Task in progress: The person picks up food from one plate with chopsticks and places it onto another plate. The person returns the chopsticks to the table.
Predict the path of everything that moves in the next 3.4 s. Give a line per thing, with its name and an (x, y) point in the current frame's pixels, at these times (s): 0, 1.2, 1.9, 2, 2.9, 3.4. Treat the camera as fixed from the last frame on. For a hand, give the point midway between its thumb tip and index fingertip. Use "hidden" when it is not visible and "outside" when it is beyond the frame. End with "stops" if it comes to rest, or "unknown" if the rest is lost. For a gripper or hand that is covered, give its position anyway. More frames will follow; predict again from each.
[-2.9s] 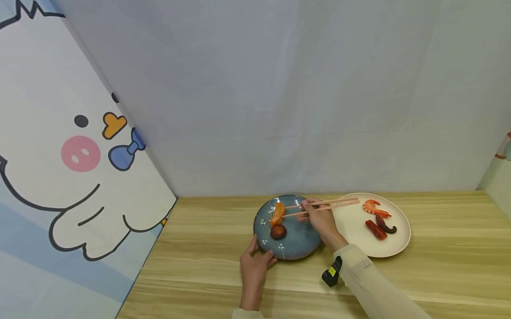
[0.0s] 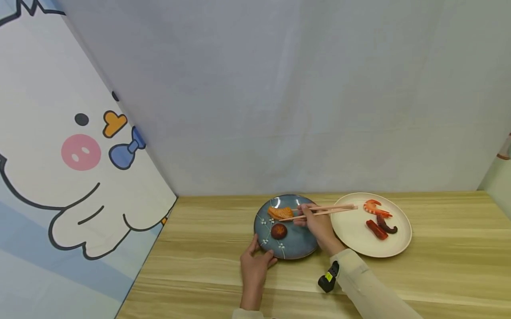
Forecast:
pair of pink chopsticks: (318, 211) (321, 212) (323, 211) (325, 211) (331, 212) (337, 212)
orange salmon piece: (280, 213) (281, 212) (280, 214) (281, 213) (287, 213) (291, 212)
right hand: (295, 204) (297, 203) (299, 203) (300, 203) (306, 202) (310, 202)

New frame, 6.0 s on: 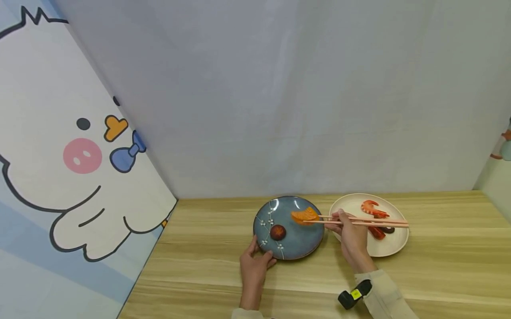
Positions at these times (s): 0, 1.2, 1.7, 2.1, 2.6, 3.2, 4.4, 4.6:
pair of pink chopsticks: (358, 222) (376, 223) (387, 224) (393, 225) (401, 226) (409, 228) (417, 232) (419, 234)
orange salmon piece: (305, 216) (319, 212) (327, 211) (333, 210) (341, 209) (348, 209) (356, 210) (358, 211)
right hand: (328, 208) (345, 204) (355, 204) (361, 205) (367, 206) (376, 208) (383, 210) (385, 210)

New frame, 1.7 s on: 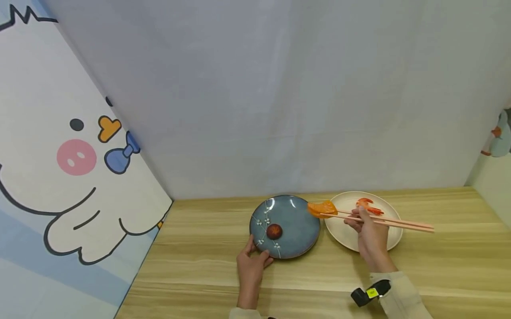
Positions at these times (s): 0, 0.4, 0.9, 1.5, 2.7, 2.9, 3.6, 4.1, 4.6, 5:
pair of pink chopsticks: (379, 221) (385, 221) (392, 222) (400, 224) (408, 227) (409, 229) (409, 232) (409, 234) (407, 233) (404, 233)
orange salmon piece: (323, 209) (328, 208) (335, 207) (342, 207) (350, 208) (351, 208) (351, 212) (352, 216) stops
right hand: (349, 201) (355, 203) (360, 203) (369, 205) (376, 207) (377, 207) (375, 210) (375, 212) (373, 212) (370, 213)

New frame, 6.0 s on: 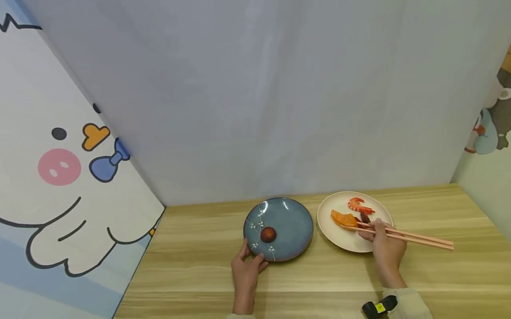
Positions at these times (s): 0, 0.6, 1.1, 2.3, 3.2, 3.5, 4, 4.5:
pair of pink chopsticks: (398, 234) (399, 234) (399, 235) (402, 237) (412, 239) (411, 239) (394, 237) (380, 237)
right hand: (363, 216) (364, 216) (364, 216) (368, 218) (371, 216) (367, 214) (354, 215) (344, 216)

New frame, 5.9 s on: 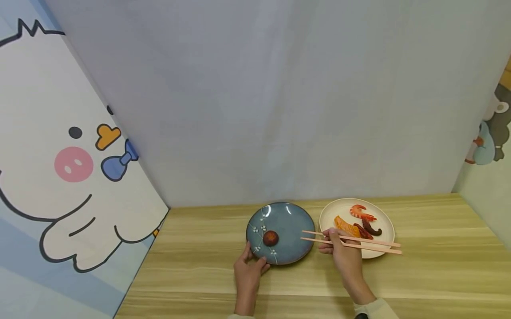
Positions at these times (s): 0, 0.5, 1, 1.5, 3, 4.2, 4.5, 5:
pair of pink chopsticks: (351, 242) (343, 243) (336, 241) (329, 239) (317, 234) (315, 236) (314, 235) (302, 239)
right hand: (319, 226) (312, 228) (306, 227) (301, 226) (291, 224) (288, 226) (284, 225) (275, 232)

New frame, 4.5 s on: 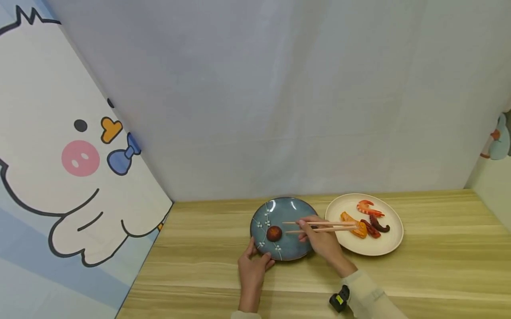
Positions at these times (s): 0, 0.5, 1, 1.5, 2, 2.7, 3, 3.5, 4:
pair of pink chopsticks: (321, 227) (310, 231) (306, 232) (304, 231) (301, 230) (300, 229) (299, 229) (297, 228) (298, 225)
right hand: (292, 218) (283, 224) (280, 227) (279, 228) (276, 228) (274, 225) (273, 224) (272, 225) (273, 219)

